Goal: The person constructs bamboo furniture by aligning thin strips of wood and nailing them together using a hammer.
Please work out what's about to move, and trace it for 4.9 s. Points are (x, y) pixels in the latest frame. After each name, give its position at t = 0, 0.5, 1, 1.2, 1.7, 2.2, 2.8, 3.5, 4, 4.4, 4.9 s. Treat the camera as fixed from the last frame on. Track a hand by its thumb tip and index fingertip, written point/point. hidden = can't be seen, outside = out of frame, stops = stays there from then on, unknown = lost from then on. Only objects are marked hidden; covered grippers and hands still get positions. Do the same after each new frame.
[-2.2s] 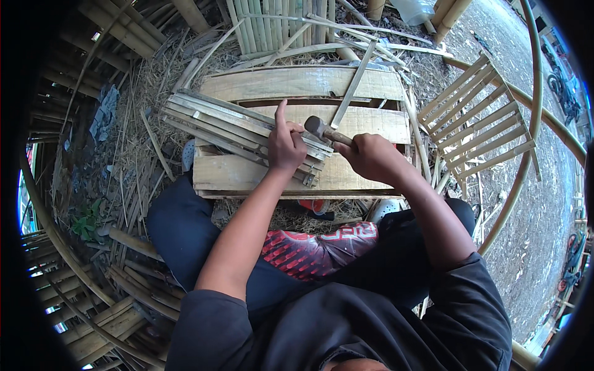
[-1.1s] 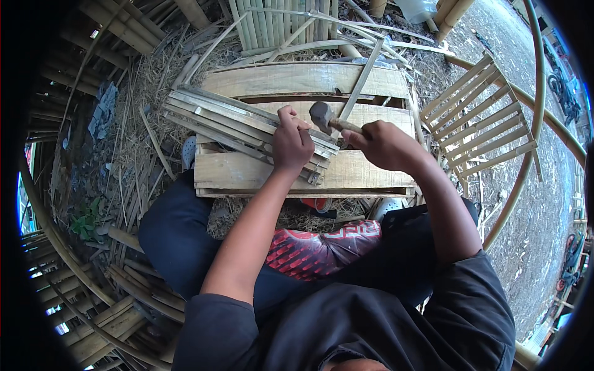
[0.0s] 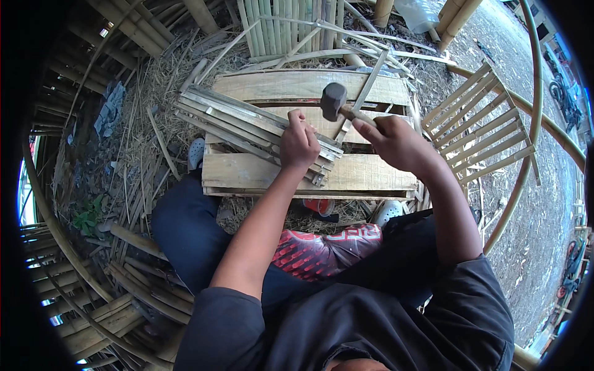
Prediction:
wooden-handled hammer: (355, 115) (359, 143) (367, 123) (360, 136) (362, 133) (368, 104) (361, 142) (365, 117) (360, 139) (352, 147) (367, 116)
left hand: (308, 126)/(301, 114) (311, 125)/(306, 114) (310, 125)/(306, 116) (310, 126)/(305, 117) (311, 126)/(308, 118) (310, 126)/(305, 118) (314, 123)/(310, 115) (310, 125)/(306, 117) (314, 125)/(311, 118) (315, 126)/(312, 120) (309, 126)/(308, 113)
right hand: (354, 128)/(377, 151) (357, 141)/(376, 160) (363, 133)/(378, 157) (355, 140)/(374, 157) (358, 141)/(377, 160) (364, 116)/(380, 142) (353, 142)/(376, 159) (358, 128)/(378, 153) (353, 146)/(373, 165) (352, 154)/(370, 170) (364, 125)/(382, 156)

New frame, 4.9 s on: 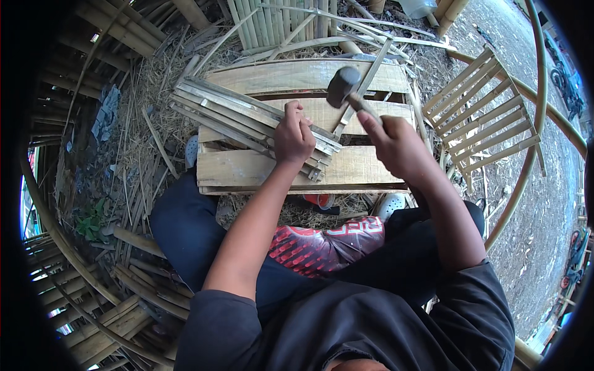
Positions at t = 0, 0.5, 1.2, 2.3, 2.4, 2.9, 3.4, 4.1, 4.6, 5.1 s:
wooden-handled hammer: (362, 106) (351, 111) (387, 111) (393, 120) (393, 120) (393, 120) (393, 120) (394, 117) (407, 121) (407, 121)
bamboo slat panel with long crosspiece: (256, 123) (256, 123) (259, 121) (257, 131) (258, 132) (258, 142) (256, 150) stops
left hand: (303, 117)/(301, 104) (303, 122)/(306, 104) (307, 128)/(313, 124) (294, 168)/(315, 124) (295, 168)/(314, 122) (303, 174)/(318, 126) (308, 168)/(315, 134) (313, 148)/(317, 129) (316, 148)/(324, 133) (317, 137)/(316, 125)
right hand: (358, 115)/(380, 147) (346, 126)/(370, 148) (386, 121)/(396, 125) (342, 130)/(339, 132) (342, 129)/(339, 126) (345, 128)/(343, 119) (345, 139)/(340, 138) (393, 136)/(401, 129) (368, 128)/(377, 120) (334, 144)/(346, 151)

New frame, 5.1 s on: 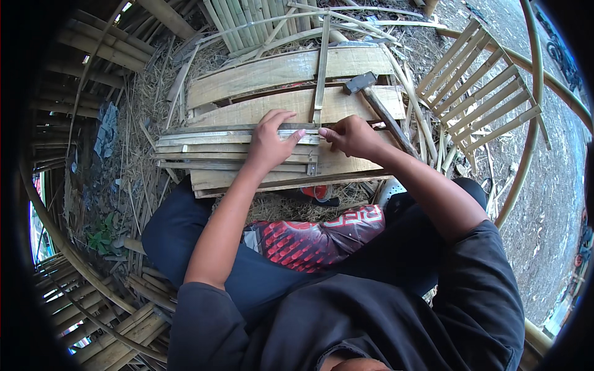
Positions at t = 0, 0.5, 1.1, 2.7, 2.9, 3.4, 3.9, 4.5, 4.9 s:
wooden-handled hammer: (377, 105) (377, 105) (374, 98) (331, 139) (323, 145) (305, 149) (342, 117) (331, 103) (323, 102)
left hand: (300, 131)/(298, 119) (302, 148)/(299, 134) (282, 143)/(284, 123) (281, 136)/(283, 120) (278, 138)/(279, 121) (268, 135)/(254, 108) (289, 133)/(289, 114) (294, 124)/(295, 117) (293, 125)/(295, 117)
right hand: (318, 136)/(333, 142) (317, 132)/(332, 141) (390, 117)/(398, 115) (356, 148)/(376, 145) (345, 151)/(365, 147) (324, 150)/(346, 147) (352, 123)/(375, 137) (343, 116)/(365, 130) (348, 116)/(372, 129)

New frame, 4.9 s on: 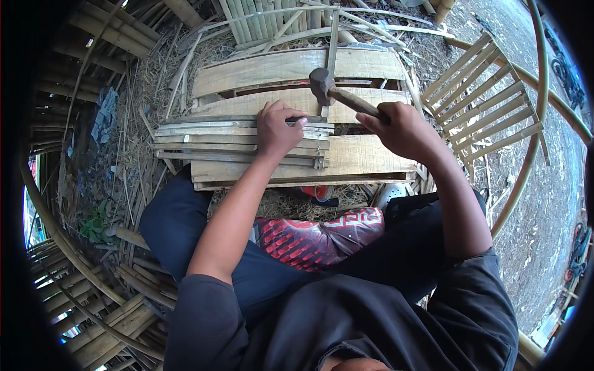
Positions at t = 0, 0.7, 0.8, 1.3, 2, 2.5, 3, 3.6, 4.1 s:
wooden-handled hammer: (354, 102) (338, 113) (340, 108) (345, 122) (348, 118) (343, 112) (345, 85) (346, 120) (343, 109)
left hand: (300, 122)/(303, 115) (299, 118)/(302, 114) (299, 118)/(303, 115) (298, 117)/(303, 116) (299, 115)/(300, 115) (288, 106)/(274, 82) (281, 103)/(265, 84) (284, 103)/(272, 83) (281, 103)/(271, 83)
right hand: (361, 118)/(382, 132) (348, 131)/(373, 136) (347, 129)/(371, 135) (348, 135)/(370, 142) (354, 134)/(376, 143) (350, 135)/(373, 143) (347, 117)/(373, 129) (350, 132)/(374, 142) (348, 129)/(373, 138)

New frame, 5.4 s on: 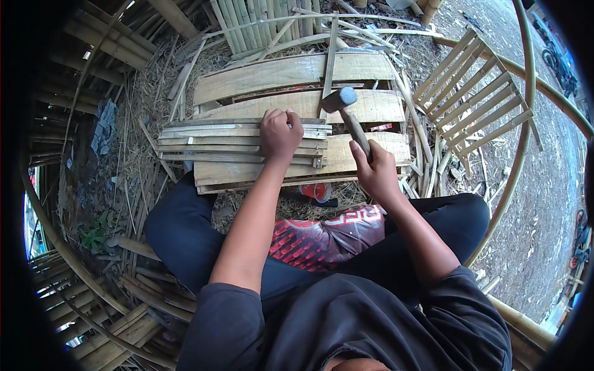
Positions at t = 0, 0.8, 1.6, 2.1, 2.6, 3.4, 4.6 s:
wooden-handled hammer: (355, 129) (376, 118) (364, 100) (353, 121) (349, 125) (353, 129) (357, 130)
right hand: (351, 146)/(363, 160) (361, 139)/(365, 153) (356, 125)/(369, 143) (348, 135)/(362, 153) (348, 142)/(361, 158) (351, 144)/(362, 161) (353, 147)/(361, 163)

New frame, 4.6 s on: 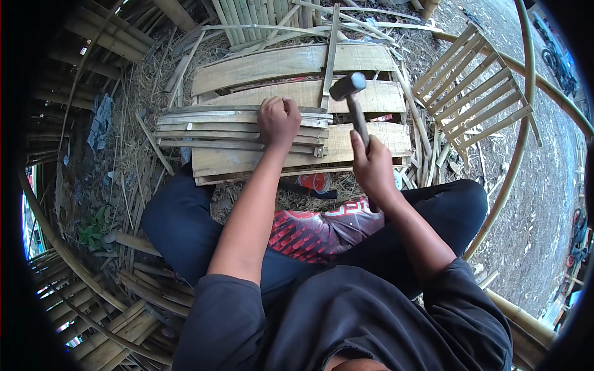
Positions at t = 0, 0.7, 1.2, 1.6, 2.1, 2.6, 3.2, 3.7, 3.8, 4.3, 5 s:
wooden-handled hammer: (358, 119) (344, 125) (357, 104) (349, 107) (345, 108) (350, 114) (349, 125) (372, 105) (355, 112) (353, 115) (361, 103)
left hand: (288, 97)/(289, 111) (290, 96)/(290, 110) (295, 99)/(279, 76) (293, 101)/(285, 71) (261, 119)/(265, 102) (256, 120)/(262, 105) stops
right hand: (355, 136)/(362, 152) (350, 139)/(366, 149) (363, 125)/(382, 133) (361, 120)/(378, 119) (356, 121)/(373, 119) (360, 125)/(378, 123) (360, 135)/(377, 131) (368, 119)/(383, 121) (365, 124)/(381, 124) (358, 129)/(373, 125) (365, 118)/(380, 125)

